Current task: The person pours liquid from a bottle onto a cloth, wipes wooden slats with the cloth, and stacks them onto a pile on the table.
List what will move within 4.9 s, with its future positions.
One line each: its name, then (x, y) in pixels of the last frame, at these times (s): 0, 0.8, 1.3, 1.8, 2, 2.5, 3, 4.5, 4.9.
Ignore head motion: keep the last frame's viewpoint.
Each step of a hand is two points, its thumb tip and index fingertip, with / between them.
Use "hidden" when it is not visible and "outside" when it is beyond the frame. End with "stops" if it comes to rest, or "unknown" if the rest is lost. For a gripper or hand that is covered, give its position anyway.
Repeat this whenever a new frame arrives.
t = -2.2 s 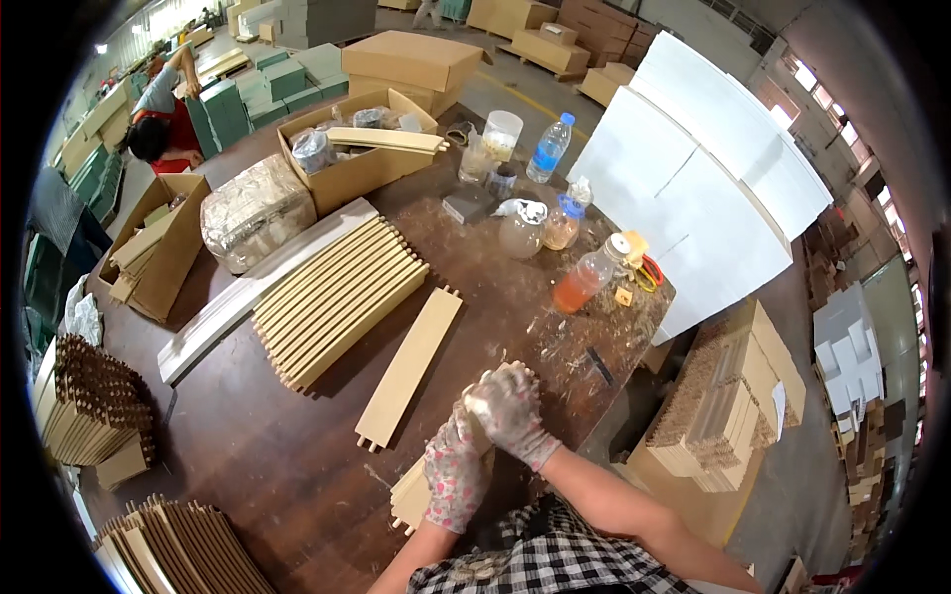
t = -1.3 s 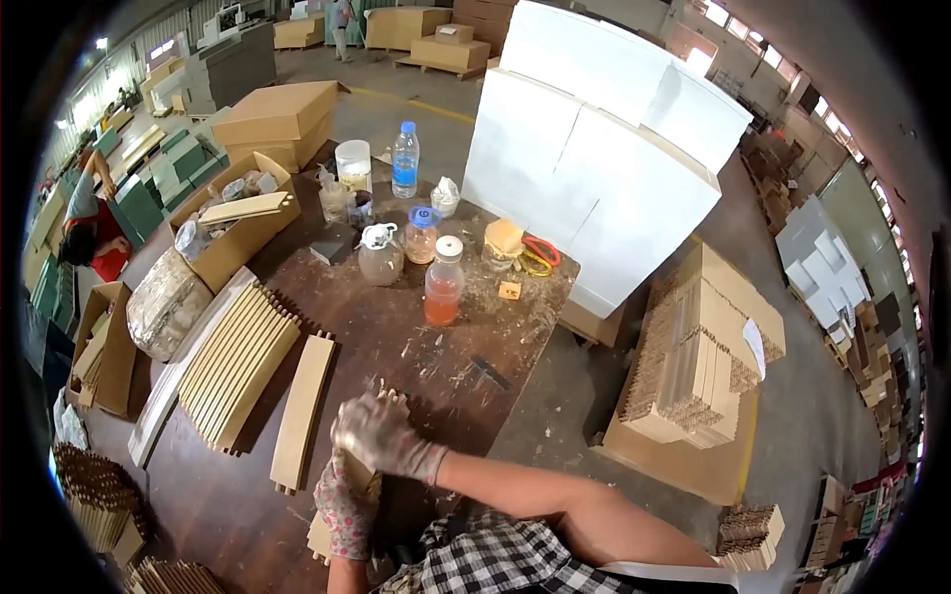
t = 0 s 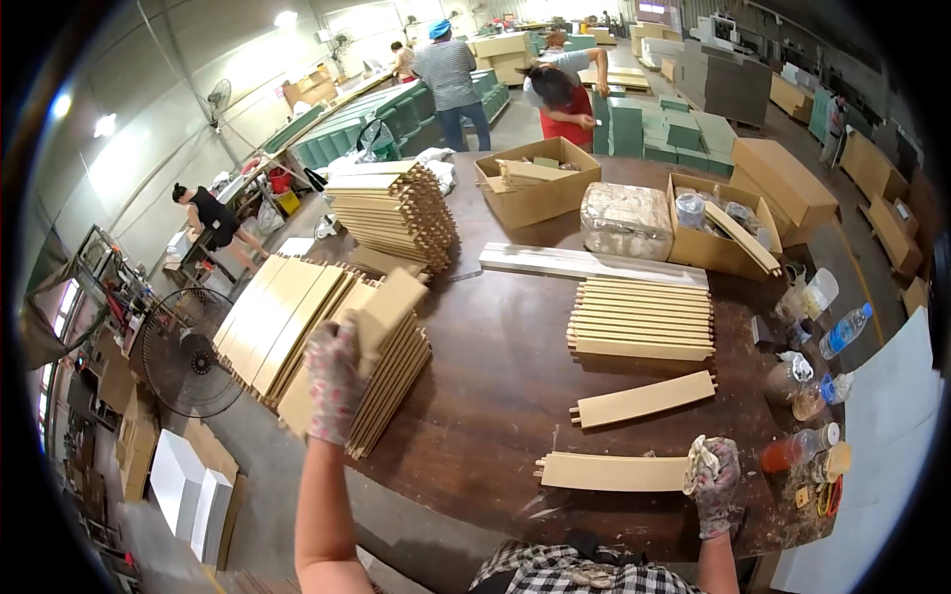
crumpled white cloth: (697, 465) (613, 465) (614, 481) (566, 479) (583, 483) (555, 493) (729, 499) (821, 437) (750, 442)
left hand: (372, 356)/(351, 315) (567, 492)/(571, 453) (558, 491)/(548, 431) (566, 491)/(558, 440) (567, 489)/(557, 438) (567, 492)/(561, 441) (563, 488)/(553, 432) (785, 458)/(791, 418) (712, 468)/(719, 425)
right hand: (704, 463)/(706, 450) (617, 471)/(618, 458) (618, 481)/(621, 468) (569, 483)/(563, 470) (581, 486)/(574, 473) (565, 498)/(559, 485) (733, 495)/(738, 486) (821, 433)/(827, 418) (749, 449)/(755, 417)

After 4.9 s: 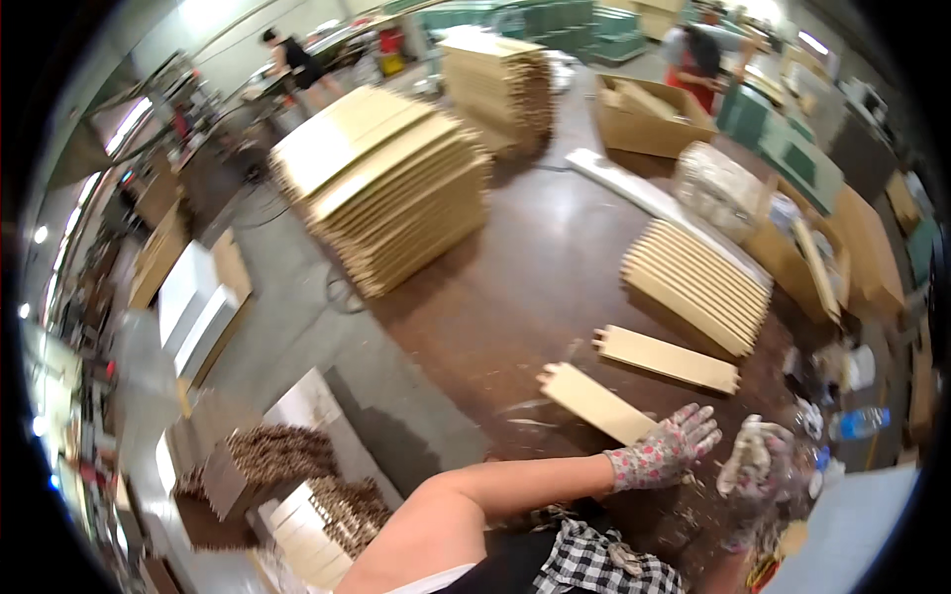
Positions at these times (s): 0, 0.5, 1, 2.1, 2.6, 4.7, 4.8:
crumpled white cloth: (743, 457) (603, 394) (586, 406) (566, 408) (557, 413) (690, 483) (698, 489)
wooden slat with dowel ends: (609, 411) (628, 409) (624, 428) (629, 435) (630, 438) (619, 421) (616, 421)
left hand: (691, 468)/(718, 429) (693, 462)/(706, 443) (677, 494)/(695, 475) (673, 509)/(697, 482) (670, 515)/(697, 486) (590, 448)/(626, 395) (597, 445)/(635, 406)
right hand: (739, 464)/(758, 435) (597, 400)/(594, 383) (587, 407)/(581, 392) (577, 423)/(568, 409) (570, 424)/(560, 409) (698, 485)/(709, 477) (701, 490)/(714, 477)

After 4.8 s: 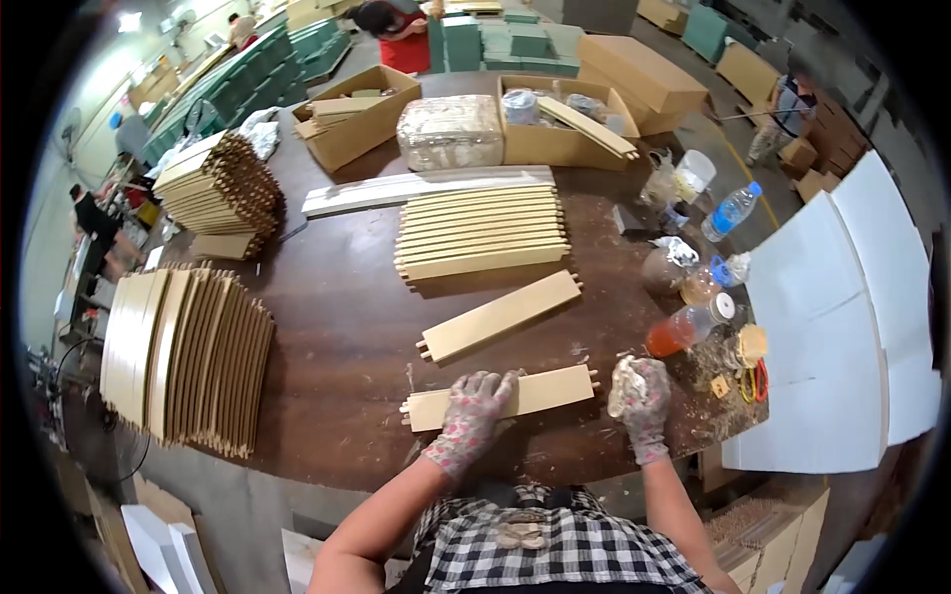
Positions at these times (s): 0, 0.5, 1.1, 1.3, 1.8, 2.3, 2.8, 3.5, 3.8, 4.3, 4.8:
crumpled white cloth: (626, 386) (497, 413) (547, 295) (567, 341) (574, 360) (560, 362) (530, 401) (455, 420) (447, 417) (473, 419) (443, 414)
wooden slat with dowel ends: (502, 396) (462, 377) (403, 419) (355, 403) (289, 386) (149, 354) stops
left hand: (507, 424)/(508, 372) (426, 356)/(472, 354) (393, 407)/(428, 397) (373, 410)/(364, 378) (324, 391)/(294, 366) (186, 354)/(166, 330) (446, 434)/(420, 379) stops
right hand: (630, 385)/(632, 366) (500, 439)/(497, 417) (550, 290)/(544, 270) (566, 334)/(565, 320) (573, 354)/(573, 345) (559, 355)/(557, 347) (526, 400)/(522, 382) (468, 421)/(457, 406) (461, 422)/(448, 411) (466, 422)/(456, 408) (455, 413)/(449, 399)

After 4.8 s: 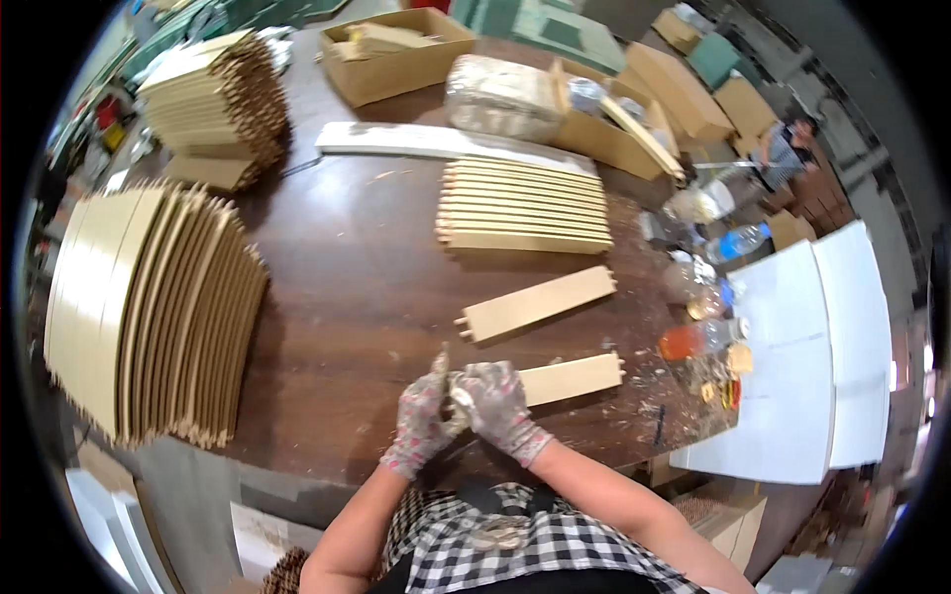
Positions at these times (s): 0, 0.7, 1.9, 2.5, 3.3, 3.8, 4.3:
crumpled white cloth: (462, 398) (749, 352) (733, 331) (480, 399) (473, 403) (633, 369) (629, 380)
left hand: (470, 413)/(445, 352) (596, 385)/(605, 332) (674, 362)/(678, 319) (473, 415)/(427, 360) (477, 418)/(440, 365) (471, 421)/(433, 359) (517, 400)/(519, 364)
right hand: (474, 398)/(470, 382) (748, 351)/(753, 334) (728, 330)/(733, 313) (484, 402)/(475, 389) (477, 403)/(473, 392) (625, 363)/(630, 348) (625, 375)/(631, 361)

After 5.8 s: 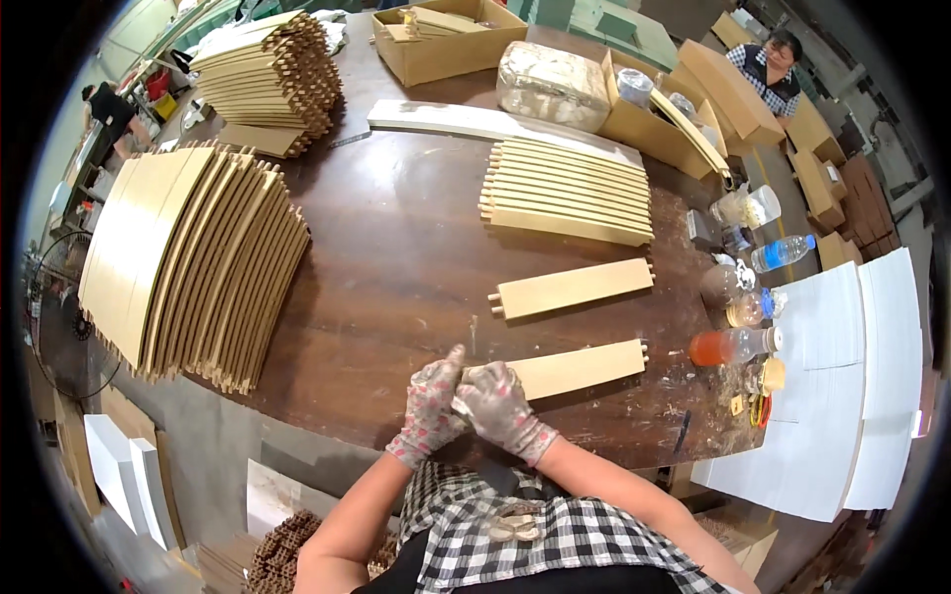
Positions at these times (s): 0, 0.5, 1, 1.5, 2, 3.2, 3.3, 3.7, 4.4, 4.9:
crumpled white cloth: (465, 401) (553, 369) (605, 352) (719, 406) (760, 413) (756, 399) (748, 389) (728, 411) (619, 393) (572, 381)
wooden slat with dowel ends: (556, 373) (593, 359) (567, 355) (540, 297) (611, 320) (635, 324) (629, 330) (602, 336) (478, 312) (227, 249)
left hand: (476, 406)/(461, 352) (488, 383)/(482, 341) (560, 383)/(582, 338) (575, 318)/(571, 310) (622, 306)/(649, 313) (637, 310)/(666, 319) (627, 317)/(664, 326) (589, 321)/(624, 330) (447, 299)/(505, 303) (240, 304)/(204, 248)
right hand: (476, 398)/(472, 388) (548, 369)/(548, 353) (604, 354)/(610, 337) (712, 397)/(717, 389) (765, 395)/(779, 377) (764, 388)/(778, 378) (760, 382)/(777, 373) (723, 411)/(735, 390) (609, 397)/(613, 374) (559, 371)/(568, 364)

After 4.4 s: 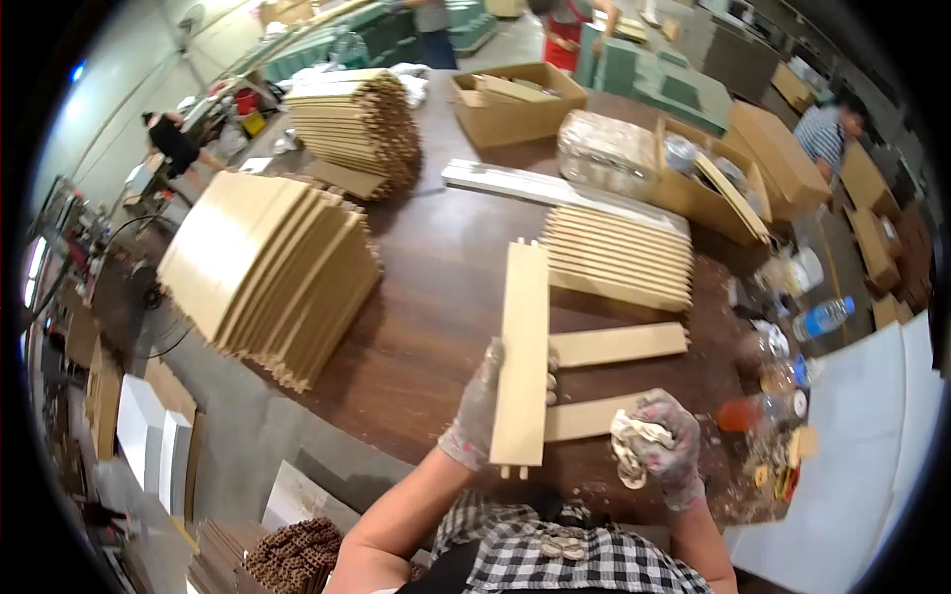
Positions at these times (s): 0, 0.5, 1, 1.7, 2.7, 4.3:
crumpled white cloth: (635, 444) (597, 430) (557, 452) (473, 416) (307, 359) (349, 353)
wooden slat with dowel ends: (523, 356) (320, 266) (374, 343) (391, 337) stops
left hand: (497, 340)/(547, 352) (325, 311)/(303, 261) (382, 365)/(373, 341) (226, 332)/(237, 312) (218, 221)/(227, 231) (209, 219)/(228, 229)
right hand: (625, 447)/(632, 427) (587, 420)/(596, 414) (548, 442)/(552, 435) (456, 413)/(452, 408) (292, 309)/(356, 296) (343, 327)/(342, 331)

